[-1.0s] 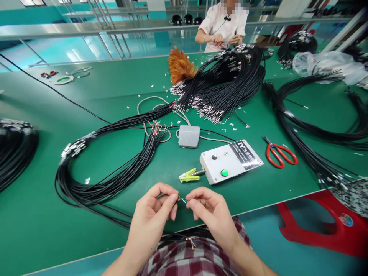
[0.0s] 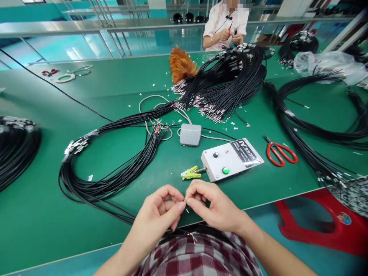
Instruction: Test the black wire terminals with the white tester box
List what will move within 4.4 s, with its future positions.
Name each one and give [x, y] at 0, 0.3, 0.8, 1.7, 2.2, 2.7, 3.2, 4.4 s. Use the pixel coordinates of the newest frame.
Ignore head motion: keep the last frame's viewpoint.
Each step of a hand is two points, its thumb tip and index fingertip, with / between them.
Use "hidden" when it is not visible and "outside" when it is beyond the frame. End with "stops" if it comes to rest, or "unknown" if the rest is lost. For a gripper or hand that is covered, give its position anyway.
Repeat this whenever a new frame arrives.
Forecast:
black cable with stripped end: [184, 202] [184, 202] [183, 197] [188, 195] [186, 195] [184, 201] [184, 201] [179, 177]
left hand: [190, 201]/[183, 204] [190, 202]/[185, 207] [185, 193]/[182, 200] [191, 195]/[188, 198] [182, 196]/[188, 201] [180, 199]/[186, 205] [179, 197]/[184, 206] [177, 174]/[180, 181]
right hand: [187, 201]/[188, 208] [189, 199]/[186, 205] [187, 199]/[184, 203] [185, 196]/[187, 200] [193, 194]/[191, 200] [185, 201]/[187, 206] [187, 201]/[190, 201] [193, 173]/[193, 173]

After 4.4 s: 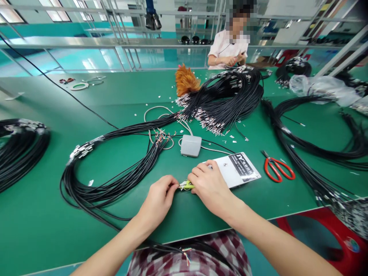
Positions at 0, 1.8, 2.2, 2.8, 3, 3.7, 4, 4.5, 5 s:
black cable with stripped end: [178, 187] [147, 141] [169, 176] [175, 190] [174, 189] hidden hidden hidden hidden
black cable with stripped end: [182, 251] hidden hidden hidden hidden hidden hidden [181, 250] [180, 215]
left hand: [176, 184]/[178, 191] [152, 143]/[147, 137] [170, 174]/[167, 166] [175, 193]/[177, 196] [171, 189]/[173, 198] [140, 141]/[135, 147] [148, 141]/[144, 139] [173, 250]/[180, 258] [179, 215]/[178, 225]

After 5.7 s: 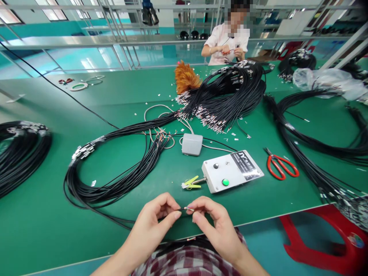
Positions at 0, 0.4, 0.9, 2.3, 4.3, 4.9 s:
black cable with stripped end: [183, 209] [185, 208] [183, 204] [186, 206] hidden [180, 186]
left hand: [183, 211]/[178, 216] [184, 209]/[184, 215] [184, 207]/[183, 212] [189, 206]/[190, 208] unknown
right hand: [193, 212]/[188, 212] [192, 210]/[188, 213] [191, 206]/[190, 208] [182, 207]/[184, 211] [196, 189]/[195, 189] [195, 182]/[197, 186]

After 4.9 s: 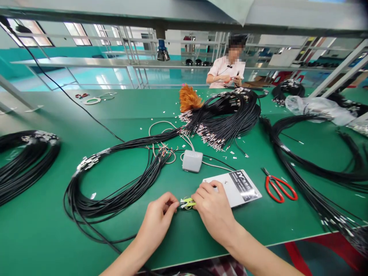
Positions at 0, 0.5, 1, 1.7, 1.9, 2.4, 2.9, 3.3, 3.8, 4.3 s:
black cable with stripped end: hidden hidden hidden outside [184, 267] [180, 242] [178, 237] [180, 236] [177, 236] [177, 209]
left hand: [178, 202]/[178, 210] [180, 201]/[180, 208] [179, 202]/[179, 209] [162, 196]/[160, 192] [182, 271]/outside [183, 246]/[184, 260] [180, 241]/[184, 227] [181, 234]/[178, 238] [178, 232]/[177, 240] [178, 205]/[176, 209]
right hand: [194, 200]/[196, 204] [193, 204]/[193, 200] [233, 220]/[228, 224] [219, 247]/[209, 247] [211, 245]/[203, 244] [185, 233]/[185, 235] [181, 235]/[182, 243] [183, 233]/[186, 245] [179, 239]/[182, 247] [193, 202]/[195, 203]

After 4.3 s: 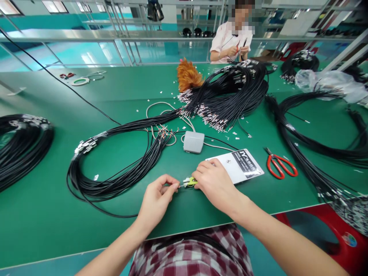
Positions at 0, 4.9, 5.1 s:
bundle of black cables: [76, 180] [70, 175] [73, 177]
left hand: [180, 183]/[178, 187] [148, 213]/[141, 196] [146, 206]/[150, 202]

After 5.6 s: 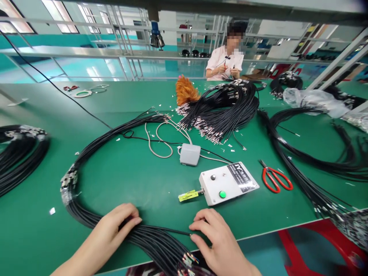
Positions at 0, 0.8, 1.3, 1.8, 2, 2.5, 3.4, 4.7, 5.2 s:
black cable with stripped end: [185, 233] [187, 218] [188, 221] [187, 221] [186, 222] [181, 216] [186, 216] [177, 197] [178, 197]
left hand: [141, 217]/[135, 227] [184, 216]/[184, 228] [184, 223]/[183, 234] [184, 223]/[182, 232] [184, 224]/[182, 232] [180, 216]/[181, 214] [182, 214]/[185, 226] [176, 196]/[177, 205] [177, 196]/[177, 206]
right hand: [197, 233]/[191, 232] [195, 241]/[187, 236] [196, 214]/[192, 220] [196, 219]/[193, 224] [194, 219]/[192, 224] [185, 214]/[184, 219] [192, 218]/[190, 218] [192, 191]/[193, 196] [192, 194]/[193, 196]

